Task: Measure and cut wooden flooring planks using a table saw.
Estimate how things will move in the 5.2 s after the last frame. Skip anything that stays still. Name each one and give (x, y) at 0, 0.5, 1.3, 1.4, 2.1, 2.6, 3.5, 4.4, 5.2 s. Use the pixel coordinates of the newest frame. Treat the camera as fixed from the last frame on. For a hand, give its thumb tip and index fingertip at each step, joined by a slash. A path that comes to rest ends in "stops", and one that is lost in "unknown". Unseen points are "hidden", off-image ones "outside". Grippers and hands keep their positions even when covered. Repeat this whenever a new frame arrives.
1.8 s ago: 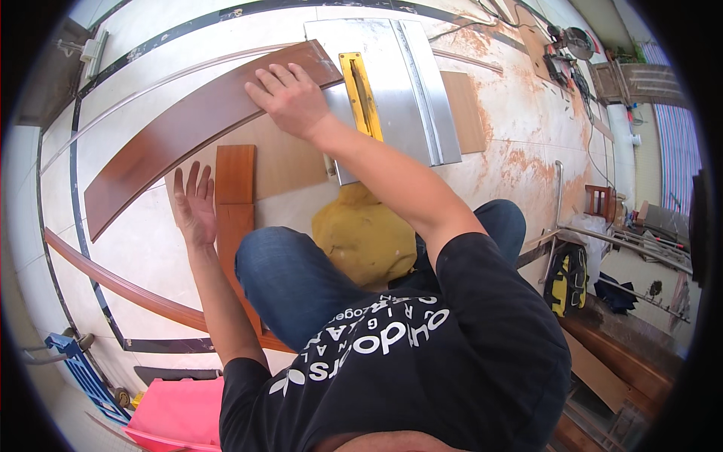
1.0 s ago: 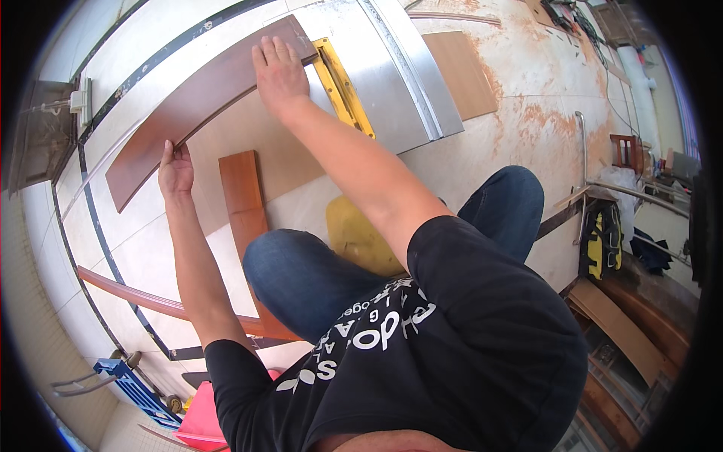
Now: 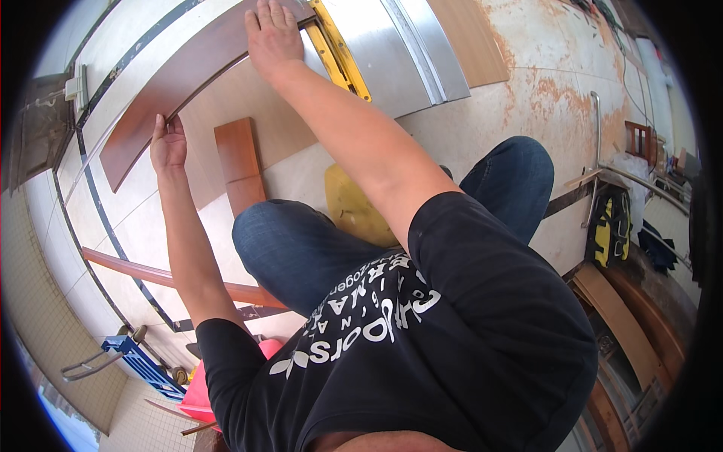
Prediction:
long dark brown flooring plank: (190, 70) (194, 71) (196, 80) (196, 81) (202, 90) (208, 99) (207, 151) (189, 210) (189, 210)
short reddish-brown flooring plank: (244, 197) (244, 197) (244, 197) (244, 197) (244, 197) (244, 197) (244, 197) (244, 197) (170, 139)
left hand: (158, 117)/(162, 110) (157, 121)/(162, 114) (159, 132)/(164, 126) (159, 134)/(164, 128) (164, 144)/(168, 139) (171, 153)/(174, 146) (179, 215)/(179, 203) (276, 221)/(242, 215) (114, 166)/(138, 117)
right hand: (253, 30)/(252, 7) (253, 36)/(253, 11) (259, 49)/(258, 24) (260, 51)/(257, 26) (267, 61)/(263, 37) (273, 70)/(267, 45) (279, 127)/(259, 124) (279, 135)/(267, 135) (241, 161)/(231, 123)

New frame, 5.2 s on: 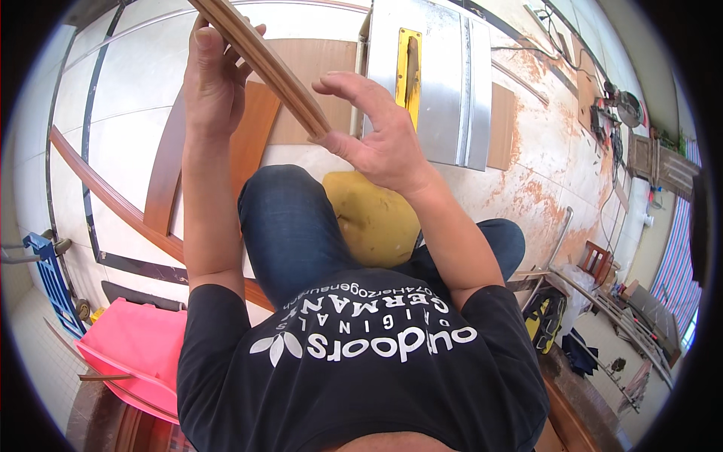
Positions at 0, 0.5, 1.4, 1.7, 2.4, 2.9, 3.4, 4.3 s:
short reddish-brown flooring plank: (258, 56) (294, 40) (330, 11) (327, 20) (320, 32) (317, 34) (319, 35) hidden
left hand: (195, 36)/(232, 15) (276, 55)/(289, 35) (349, 20)/(347, 20) (349, 24)/(343, 22) (357, 26)/(356, 24) stops
right hand: (328, 120)/(338, 84) (434, 67)/(423, 48) (477, 67)/(478, 77) (478, 66)/(480, 76) unknown

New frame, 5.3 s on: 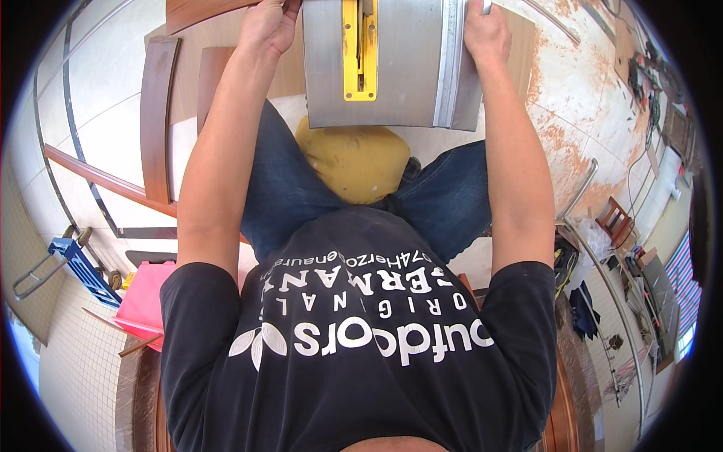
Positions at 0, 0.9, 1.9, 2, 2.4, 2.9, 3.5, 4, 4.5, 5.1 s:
short reddish-brown flooring plank: (226, 7) outside (229, 3) (190, 32) outside outside outside outside outside outside
left hand: outside outside outside outside (173, 4)/(174, 3) (181, 1)/(180, 0) outside outside outside outside
right hand: outside/(486, 6) outside outside outside outside outside stops

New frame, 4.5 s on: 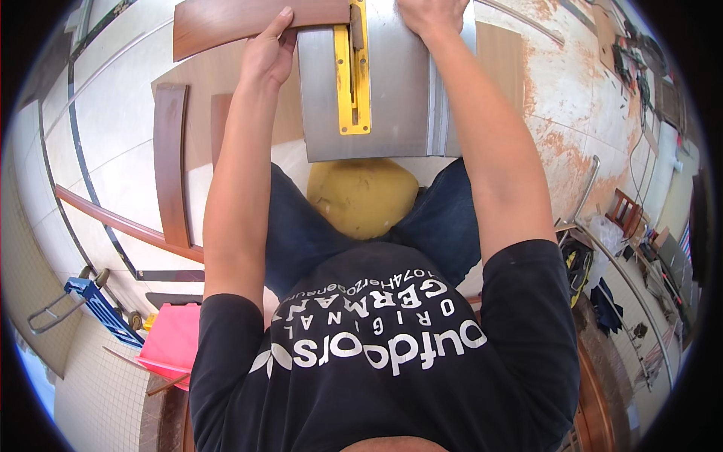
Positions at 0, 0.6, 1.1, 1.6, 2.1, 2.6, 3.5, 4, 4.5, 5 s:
short reddish-brown flooring plank: (260, 16) (255, 26) (254, 31) (253, 36) (256, 39) (259, 41) (262, 48) (262, 52) (263, 56) (263, 61)
left hand: (285, 12)/(280, 10) (286, 18)/(276, 15) (287, 21)/(276, 19) (288, 25)/(277, 22) (288, 31)/(276, 28) (289, 36)/(276, 32) (288, 47)/(276, 43) (289, 53)/(276, 47) (293, 59)/(283, 53) (292, 64)/(282, 58)

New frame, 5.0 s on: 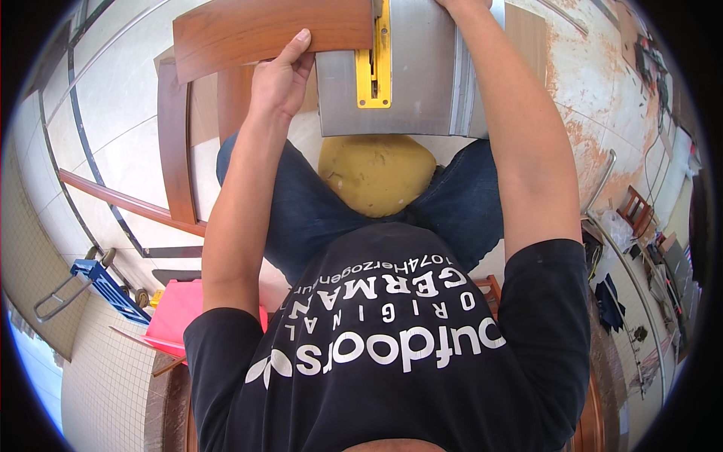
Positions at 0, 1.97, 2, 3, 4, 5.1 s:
short reddish-brown flooring plank: (272, 29) (268, 42) (269, 43) (273, 47) (273, 42) (274, 40)
left hand: (305, 32)/(294, 26) (296, 54)/(291, 47) (296, 55)/(291, 49) (305, 55)/(302, 49) (302, 51)/(296, 44) (302, 48)/(294, 41)

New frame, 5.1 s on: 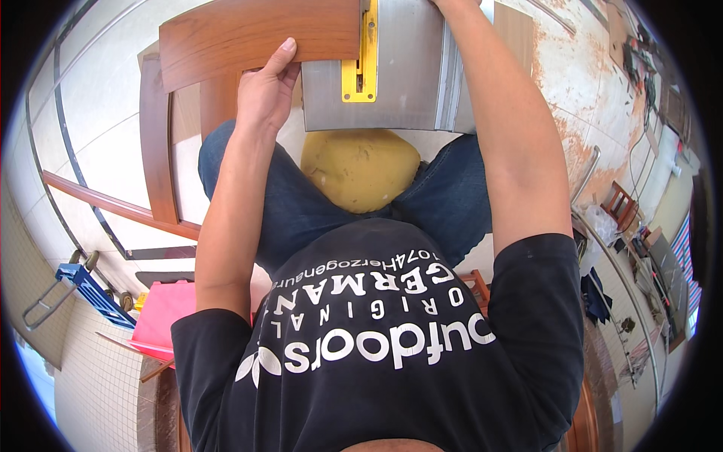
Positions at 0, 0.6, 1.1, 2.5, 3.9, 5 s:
short reddish-brown flooring plank: (260, 33) (258, 34) (258, 38) (259, 35) (131, 157) (127, 165)
left hand: (288, 42)/(280, 35) (289, 44)/(281, 37) (289, 49)/(283, 41) (290, 45)/(282, 36) (206, 163)/(173, 124) (161, 202)/(137, 165)
right hand: outside outside outside outside (328, 113)/(308, 64) (200, 127)/(209, 133)

